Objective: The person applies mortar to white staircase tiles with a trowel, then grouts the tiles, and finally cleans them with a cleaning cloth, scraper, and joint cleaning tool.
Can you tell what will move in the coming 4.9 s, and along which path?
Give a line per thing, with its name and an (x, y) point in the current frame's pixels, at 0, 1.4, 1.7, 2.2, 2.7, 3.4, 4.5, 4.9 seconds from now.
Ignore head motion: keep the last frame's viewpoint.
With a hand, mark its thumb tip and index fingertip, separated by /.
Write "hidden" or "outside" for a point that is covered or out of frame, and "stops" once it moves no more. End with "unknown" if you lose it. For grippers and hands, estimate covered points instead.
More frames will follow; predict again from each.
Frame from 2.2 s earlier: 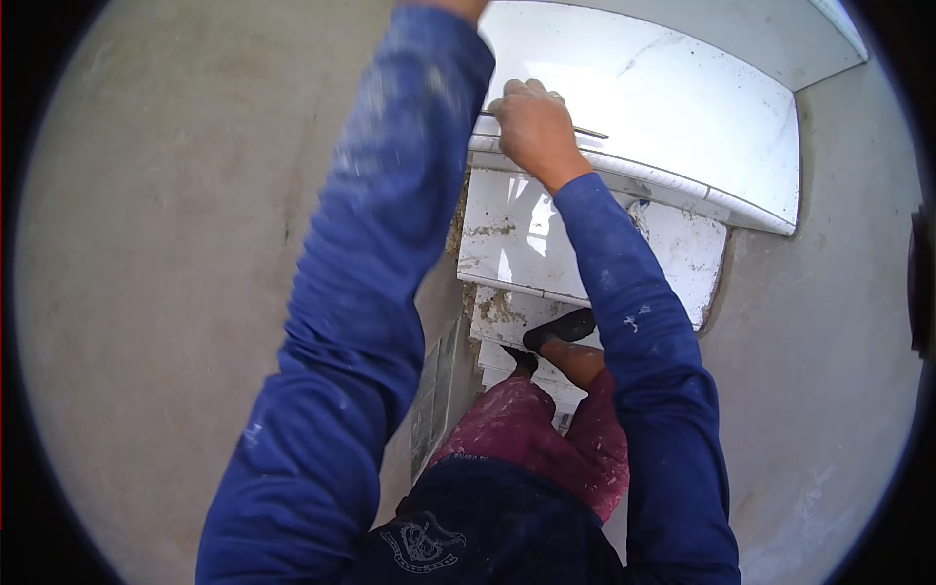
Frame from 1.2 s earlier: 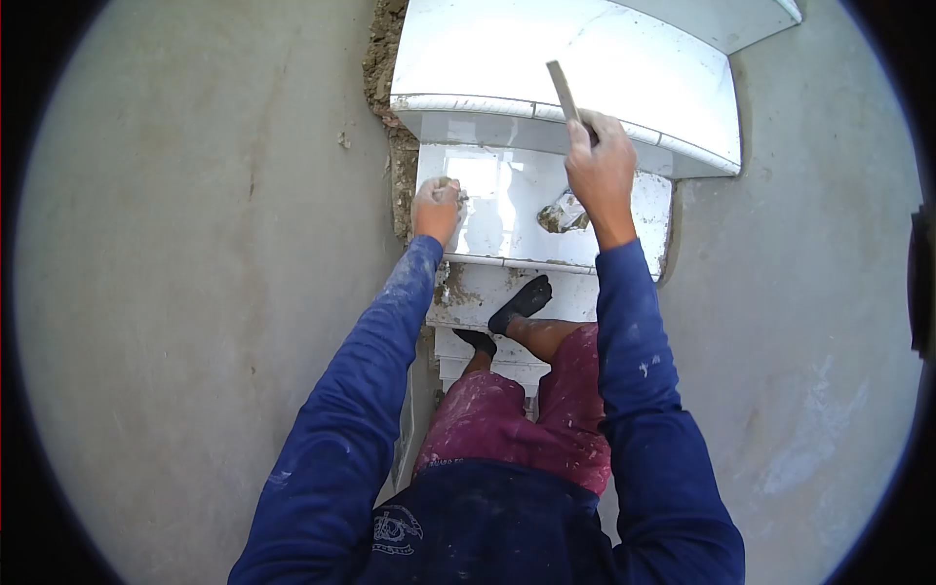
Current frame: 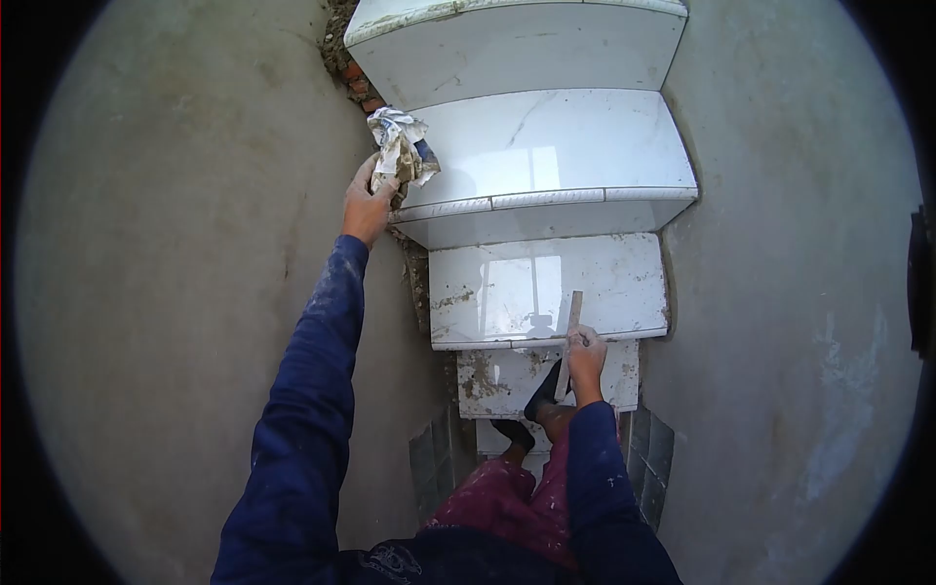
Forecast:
thin flat scraper strip: (569, 345) (657, 46) (654, 53) (584, 42) (526, 40) (486, 47) (501, 16) (460, 22)
crumpled white and blue cleaning rag: (399, 152) (453, 124) (452, 123) (452, 124) (449, 124) (448, 124) (440, 126) (438, 126)
left hand: (393, 185)/(383, 160) (468, 139)/(439, 121) stops
right hand: (572, 332)/(570, 330) (661, 38)/(666, 44) (658, 48)/(662, 52) (582, 38)/(593, 26) (528, 34)/(536, 21) (482, 47)/(475, 31) (490, 23)/(465, 9) (448, 29)/(424, 19)

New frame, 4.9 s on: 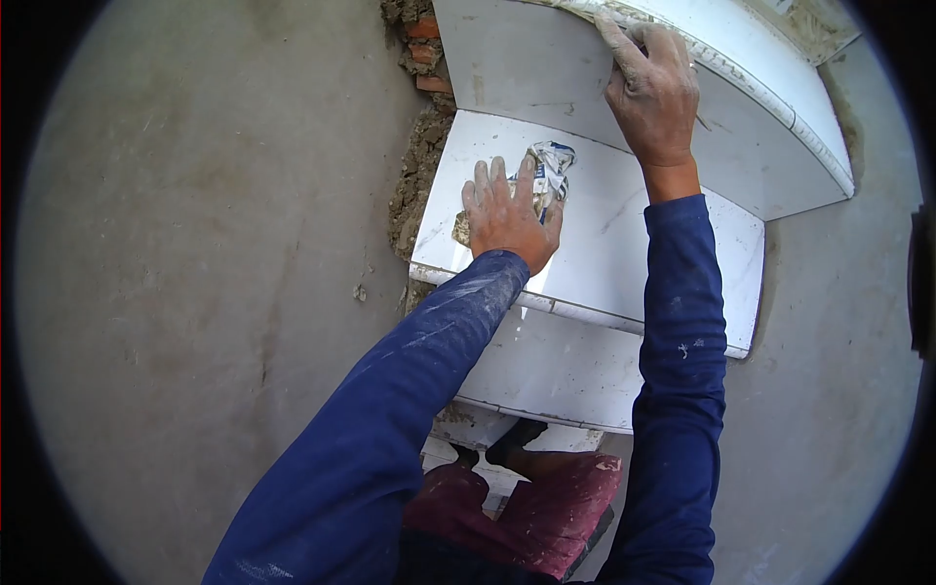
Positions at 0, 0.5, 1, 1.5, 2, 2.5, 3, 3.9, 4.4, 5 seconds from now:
thin flat scraper strip: (655, 61) (546, 31) (683, 113) (643, 84) (496, 51) (623, 11) outside (678, 140) (662, 101) (761, 282)
crumpled white and blue cleaning rag: (532, 184) (522, 189) (533, 187) (532, 187) (492, 211) (530, 189) (527, 189) (532, 187) stops
right hand: (624, 56)/(601, 19) (501, 25)/outside (666, 95)/(662, 65) (616, 69)/(609, 33) (463, 34)/(453, 1) outside outside (664, 107)/(666, 99) (636, 72)/(639, 65) (762, 264)/(761, 260)

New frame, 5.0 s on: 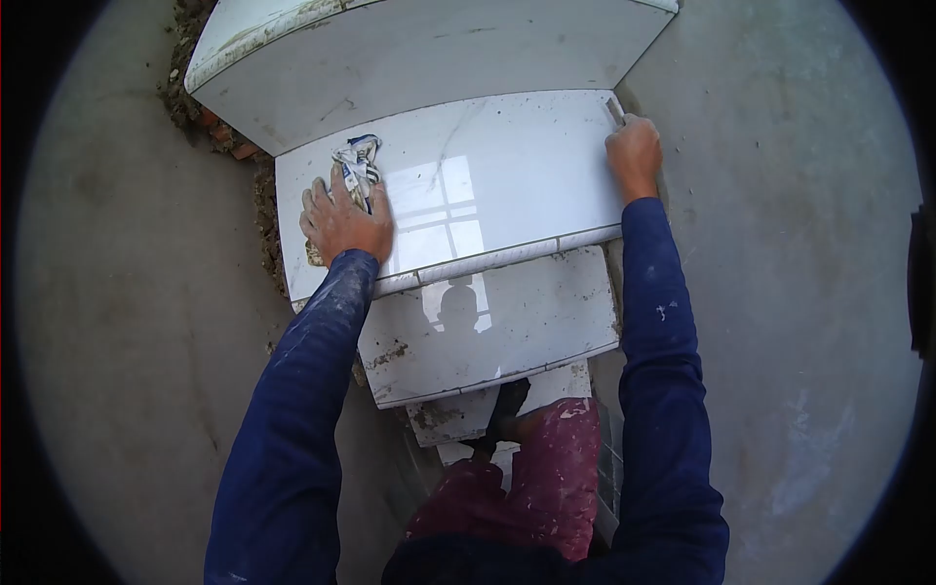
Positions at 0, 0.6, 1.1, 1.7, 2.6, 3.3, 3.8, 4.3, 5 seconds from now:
thin flat scraper strip: (632, 143) (453, 163) (651, 287) (648, 268) (607, 308) (595, 288) (604, 286) (604, 287) (571, 269)
right hand: (621, 126)/(620, 124) (444, 134)/(446, 137) (645, 277)/(655, 261) (644, 264)/(657, 249) (610, 282)/(616, 273) (593, 269)/(595, 267) (597, 274)/(600, 267) (601, 272)/(601, 270) (584, 246)/(583, 245)

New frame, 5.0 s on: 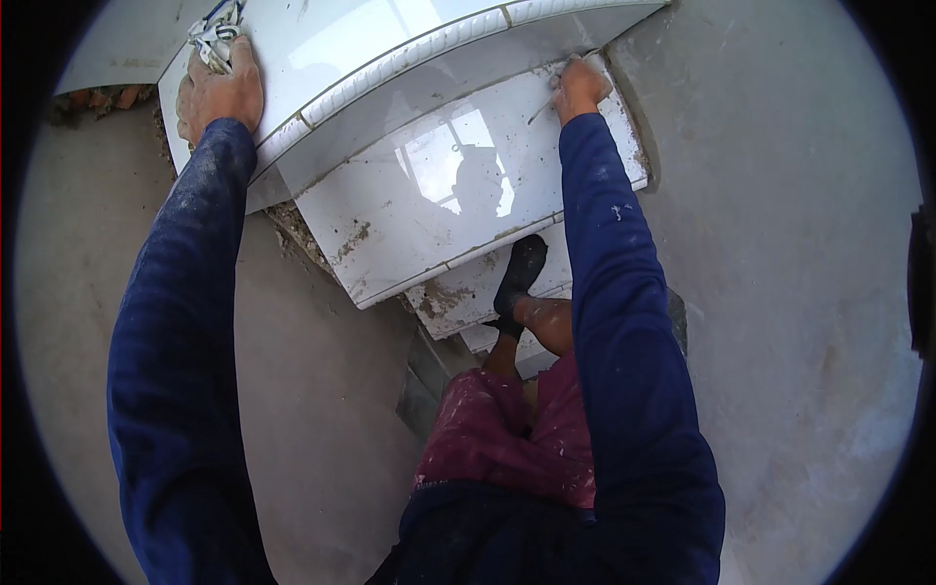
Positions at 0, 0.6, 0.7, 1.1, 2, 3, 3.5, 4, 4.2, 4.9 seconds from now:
thin flat scraper strip: (565, 88) (574, 97) (580, 107) (605, 102) (560, 112) (439, 174) (377, 205) (325, 235) (307, 246) (609, 113)
right hand: (575, 56)/(573, 56) (584, 68)/(587, 69) (579, 72)/(588, 73) (595, 80)/(599, 70) (547, 86)/(540, 90) (424, 154)/(419, 156) unknown

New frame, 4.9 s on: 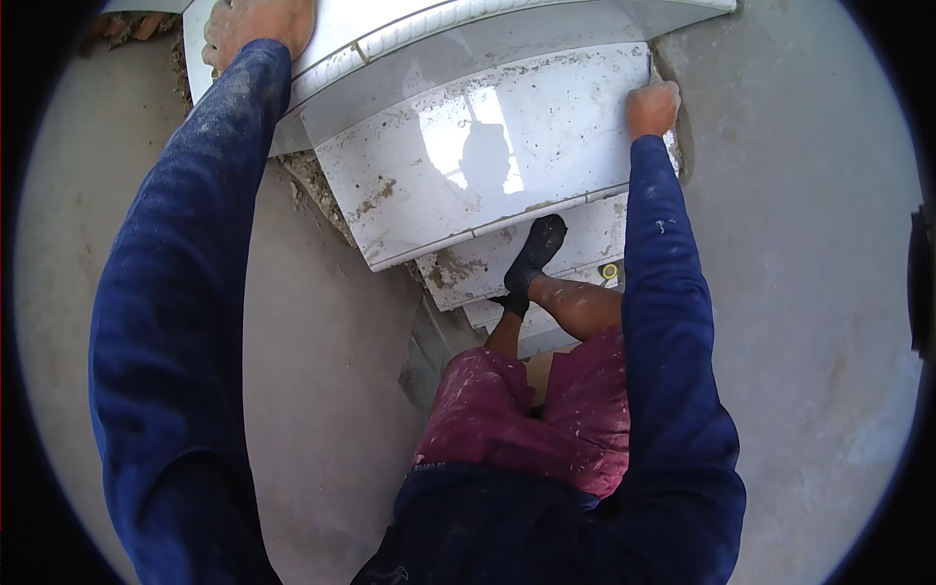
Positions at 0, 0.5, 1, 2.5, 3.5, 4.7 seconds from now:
thin flat scraper strip: (651, 102) (447, 155) (673, 186) (652, 139) (665, 164) (651, 179)
right hand: (646, 84)/(646, 82) (430, 158)/(427, 142) (667, 172)/(674, 161) (646, 124)/(658, 113) (661, 151)/(665, 151) (646, 169)/(649, 159)

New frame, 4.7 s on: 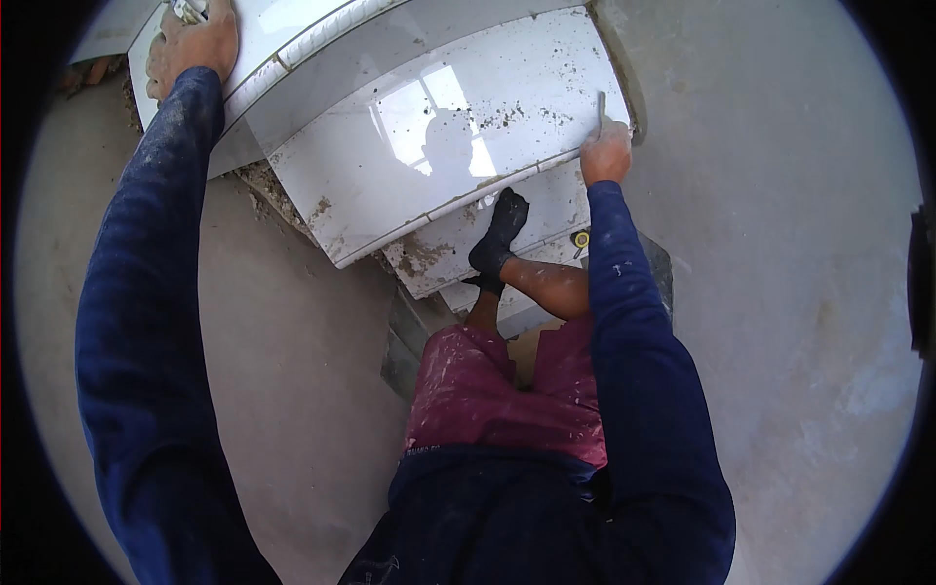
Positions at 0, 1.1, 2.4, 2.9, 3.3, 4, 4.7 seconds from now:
thin flat scraper strip: (601, 139) hidden hidden hidden hidden (552, 164) (510, 175)
crumpled white and blue cleaning rag: (186, 16) hidden hidden hidden hidden (496, 256) (486, 264)

